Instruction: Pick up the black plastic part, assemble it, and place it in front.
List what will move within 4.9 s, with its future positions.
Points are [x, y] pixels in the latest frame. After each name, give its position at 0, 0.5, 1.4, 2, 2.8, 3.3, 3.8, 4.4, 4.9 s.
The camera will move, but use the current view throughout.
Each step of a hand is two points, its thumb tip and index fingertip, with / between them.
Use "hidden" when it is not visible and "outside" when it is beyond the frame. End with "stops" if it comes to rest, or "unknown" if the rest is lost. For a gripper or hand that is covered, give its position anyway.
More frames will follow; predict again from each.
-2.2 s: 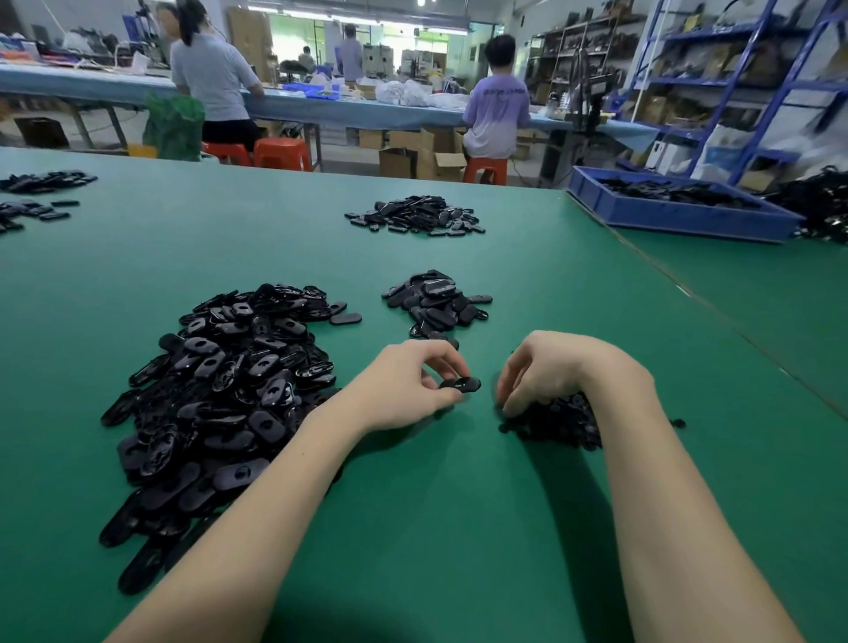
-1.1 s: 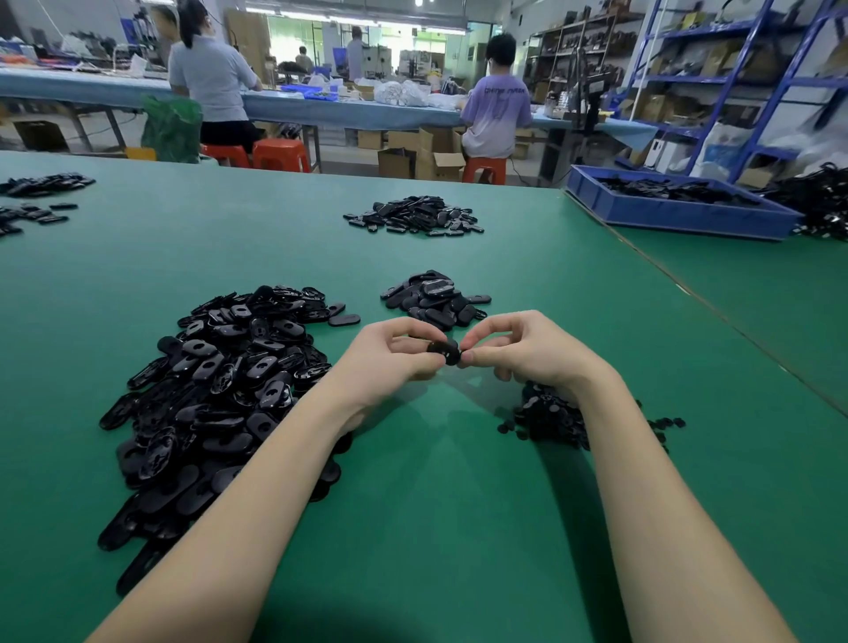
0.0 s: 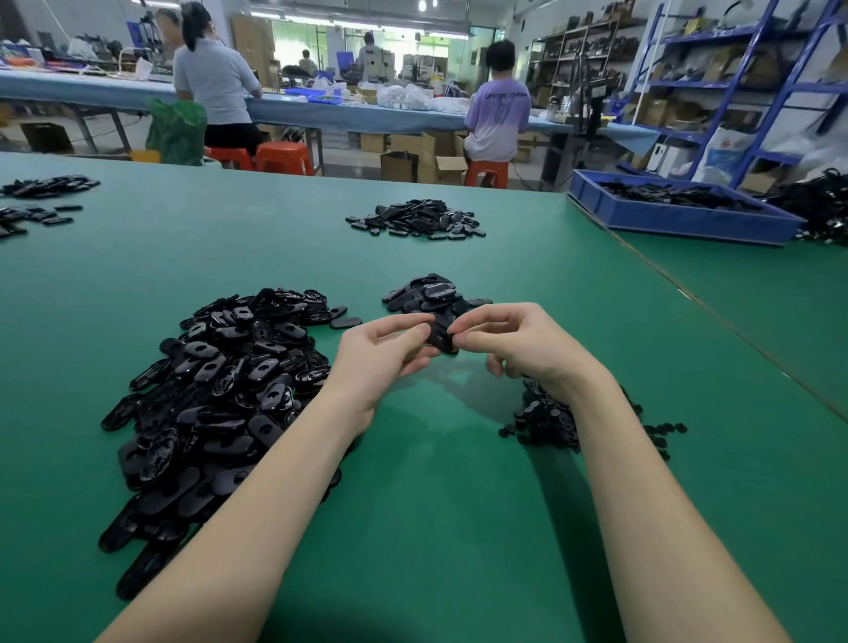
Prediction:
black oval plastic part: [441, 338] [446, 342] [439, 345] [435, 345] [433, 351] [432, 354] [437, 342] [440, 307] hidden
left hand: [427, 330]/[434, 319] [438, 329]/[443, 321] [441, 349]/[440, 338] [432, 357]/[434, 342] [436, 361]/[442, 350] [436, 366]/[440, 353] [434, 352]/[438, 336] [439, 307]/[433, 296] [405, 350]/[407, 347]
right hand: [454, 343]/[453, 337] [452, 342]/[468, 327] [439, 343]/[448, 346] [445, 353]/[448, 349] [441, 361]/[452, 360] [442, 363]/[452, 363] [450, 350]/[453, 350] [437, 360]/[438, 345] [430, 359]/[433, 351]

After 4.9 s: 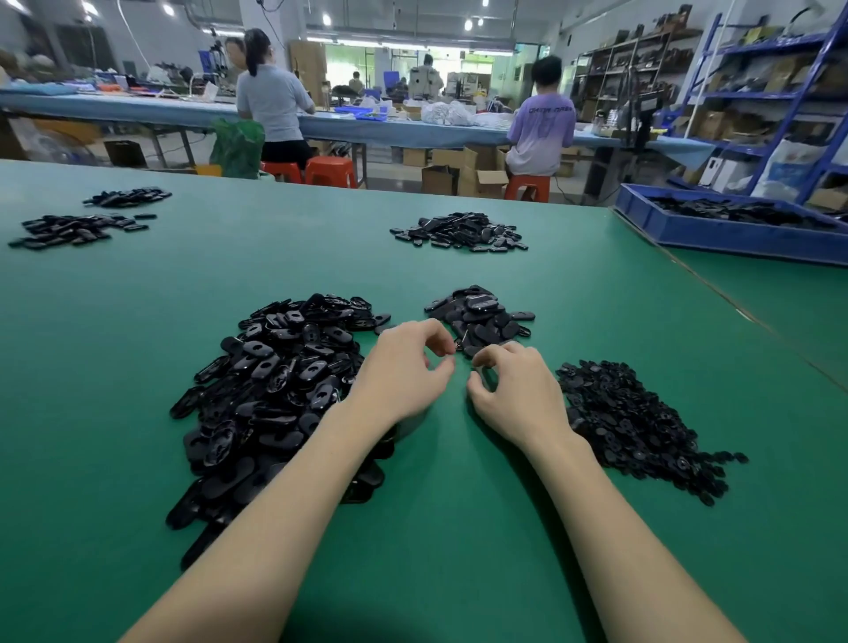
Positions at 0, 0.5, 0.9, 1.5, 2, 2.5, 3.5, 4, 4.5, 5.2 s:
black oval plastic part: hidden [362, 380] [363, 381] [436, 348] [492, 394] [499, 386] [489, 358] [487, 356] [486, 362] [482, 363]
small black round insert: hidden hidden hidden hidden hidden [545, 442] [500, 354] [493, 352] hidden hidden
left hand: [450, 358]/[453, 355] [344, 351]/[371, 354] [343, 373]/[352, 378] [422, 348]/[427, 350] [479, 379]/[490, 383] [481, 374]/[494, 378] [479, 353]/[487, 351] [480, 349]/[488, 347] [480, 354]/[490, 353] [474, 355]/[485, 356]
right hand: [474, 369]/[476, 361] [442, 374]/[444, 372] [443, 375]/[443, 373] [458, 372]/[452, 377] [529, 410]/[531, 413] [546, 449]/[538, 436] [505, 355]/[504, 356] [499, 358]/[498, 354] [498, 364]/[498, 360] [488, 366]/[495, 358]

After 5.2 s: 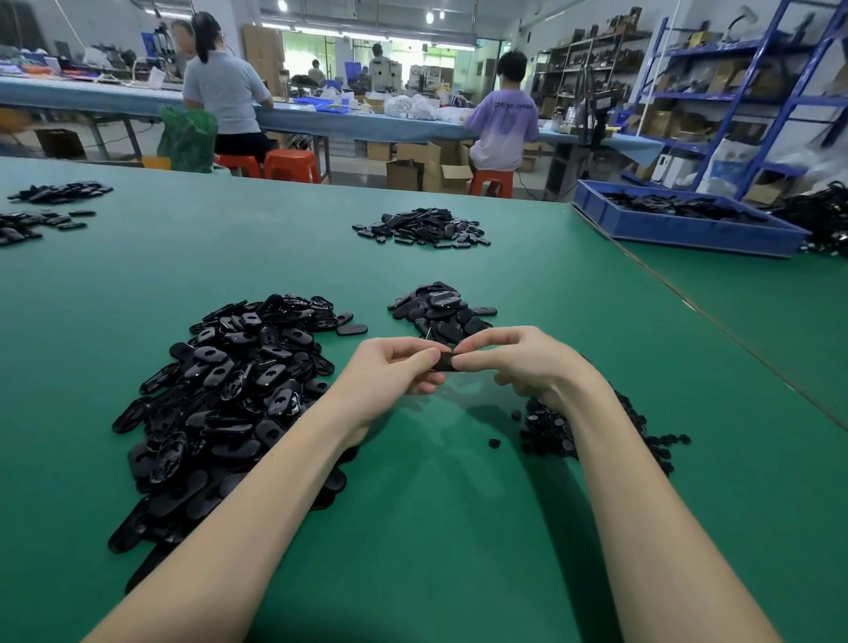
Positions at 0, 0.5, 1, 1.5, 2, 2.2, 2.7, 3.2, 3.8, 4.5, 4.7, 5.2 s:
black oval plastic part: [443, 361] [440, 364] [432, 362] [431, 366] [440, 332] [450, 310] stops
black oval plastic part: hidden hidden hidden hidden hidden hidden hidden hidden [333, 384] [344, 369] [345, 371] [375, 362]
left hand: [434, 353]/[445, 354] [438, 371]/[441, 362] [435, 371]/[436, 361] [432, 374]/[433, 366] [442, 337]/[442, 325] [451, 314]/[443, 307] [445, 347]/[440, 344] [349, 367]/[377, 368] [315, 375]/[343, 377] [342, 375]/[347, 358] [345, 375]/[342, 358] [368, 365]/[365, 355]
right hand: [448, 363]/[455, 356] [445, 370]/[450, 365] [439, 368]/[447, 367] [440, 372]/[449, 372] [489, 345]/[487, 348] [485, 357]/[483, 361] [464, 361]/[462, 357] [432, 372]/[430, 370] [415, 377]/[413, 376] [415, 378]/[411, 382] [410, 378]/[404, 381] [374, 383]/[364, 361]

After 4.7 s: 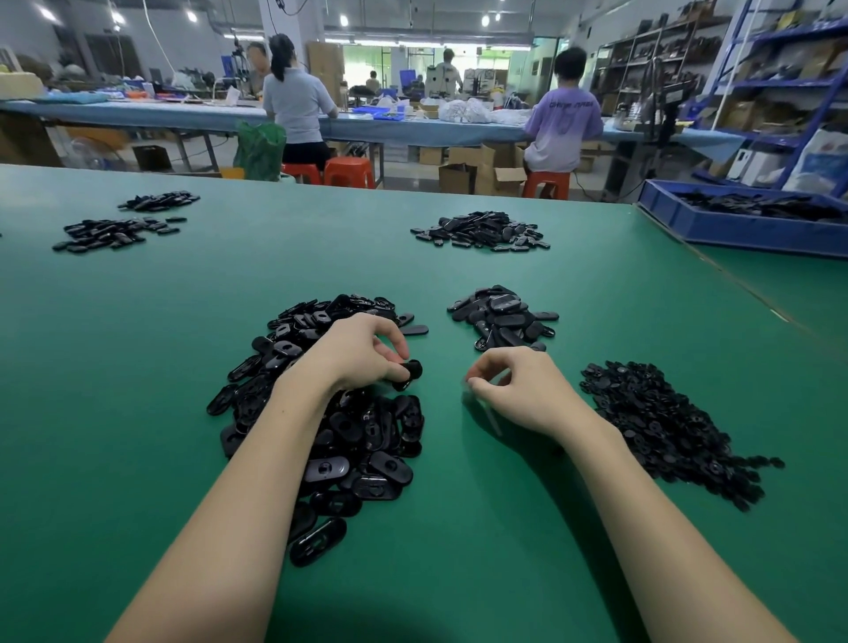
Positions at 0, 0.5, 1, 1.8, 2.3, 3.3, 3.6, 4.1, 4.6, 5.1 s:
black oval plastic part: [409, 370] [440, 362] [434, 349] [526, 385] [512, 373] [511, 357] [508, 356] [502, 352] [491, 352] [488, 360]
small black round insert: hidden hidden hidden [550, 448] [537, 393] [518, 354] hidden hidden hidden hidden
left hand: [410, 374]/[407, 358] [433, 365]/[430, 355] [431, 354]/[437, 342] [525, 374]/[519, 367] [503, 368]/[502, 359] [501, 360]/[505, 349] [499, 361]/[503, 350] [494, 355]/[497, 343] [492, 364]/[491, 352] [489, 371]/[489, 359]
right hand: [472, 380]/[467, 383] [438, 384]/[429, 361] [418, 389]/[415, 373] [549, 456]/[546, 439] [539, 389]/[540, 394] [516, 356]/[526, 344] [512, 352]/[526, 345] [504, 349]/[508, 353] [499, 362]/[506, 359] [495, 366]/[504, 365]

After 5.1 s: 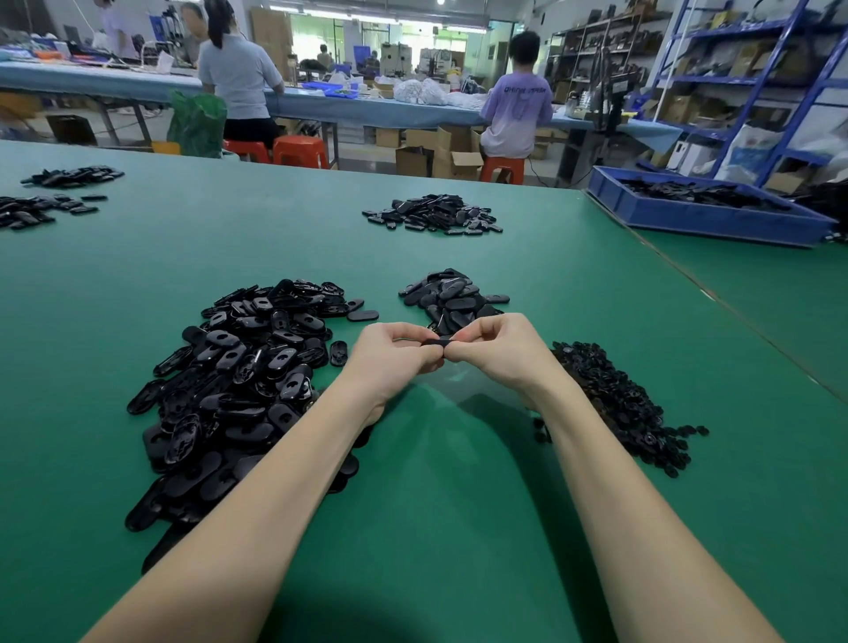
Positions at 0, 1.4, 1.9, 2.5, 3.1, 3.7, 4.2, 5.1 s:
black oval plastic part: [437, 343] [459, 296] hidden hidden hidden hidden hidden hidden
black oval plastic part: hidden [358, 380] [362, 385] [472, 322] [474, 349] [476, 338] stops
small black round insert: hidden hidden hidden hidden [525, 395] [486, 333] [477, 340] hidden
left hand: [438, 355]/[438, 343] [461, 354]/[458, 360] unknown
right hand: [445, 350]/[453, 348] [461, 298]/[459, 301] [346, 372]/[376, 350] [466, 330]/[470, 321] [527, 402]/[517, 390] [485, 337]/[490, 335] [478, 339]/[483, 340] [469, 322]/[476, 333]

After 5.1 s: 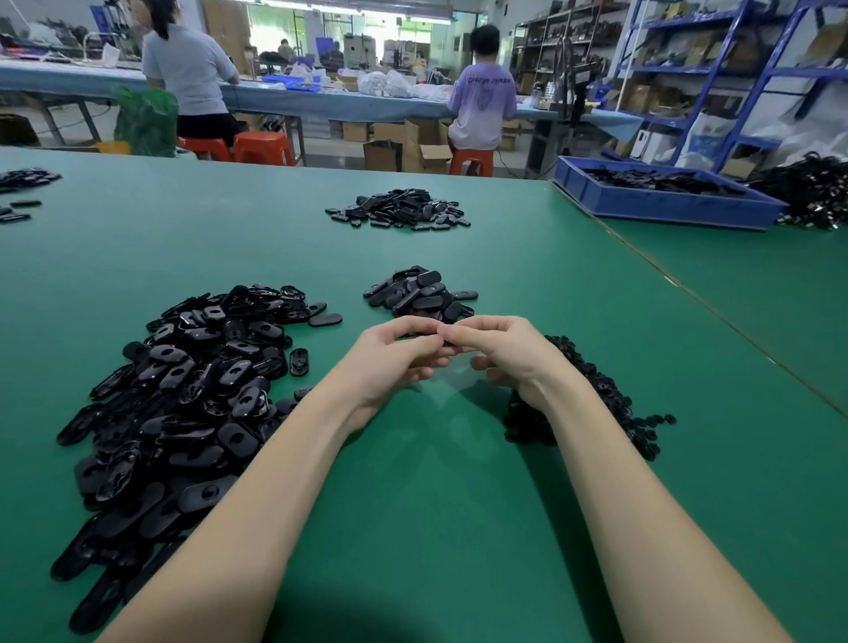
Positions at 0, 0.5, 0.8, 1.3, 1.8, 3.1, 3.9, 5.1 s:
left hand: [441, 340]/[447, 330] [434, 340]/[440, 335] [428, 344]/[433, 334] [432, 350]/[432, 341] [433, 345]/[435, 329] [326, 361]/[330, 359] [426, 339]/[423, 328] [428, 358]/[434, 334]
right hand: [433, 324]/[441, 334] [434, 328]/[446, 326] [438, 336]/[444, 331] [438, 345]/[445, 342] [447, 330]/[454, 327] [413, 366]/[413, 371] [467, 344]/[464, 355] [462, 333]/[458, 329]

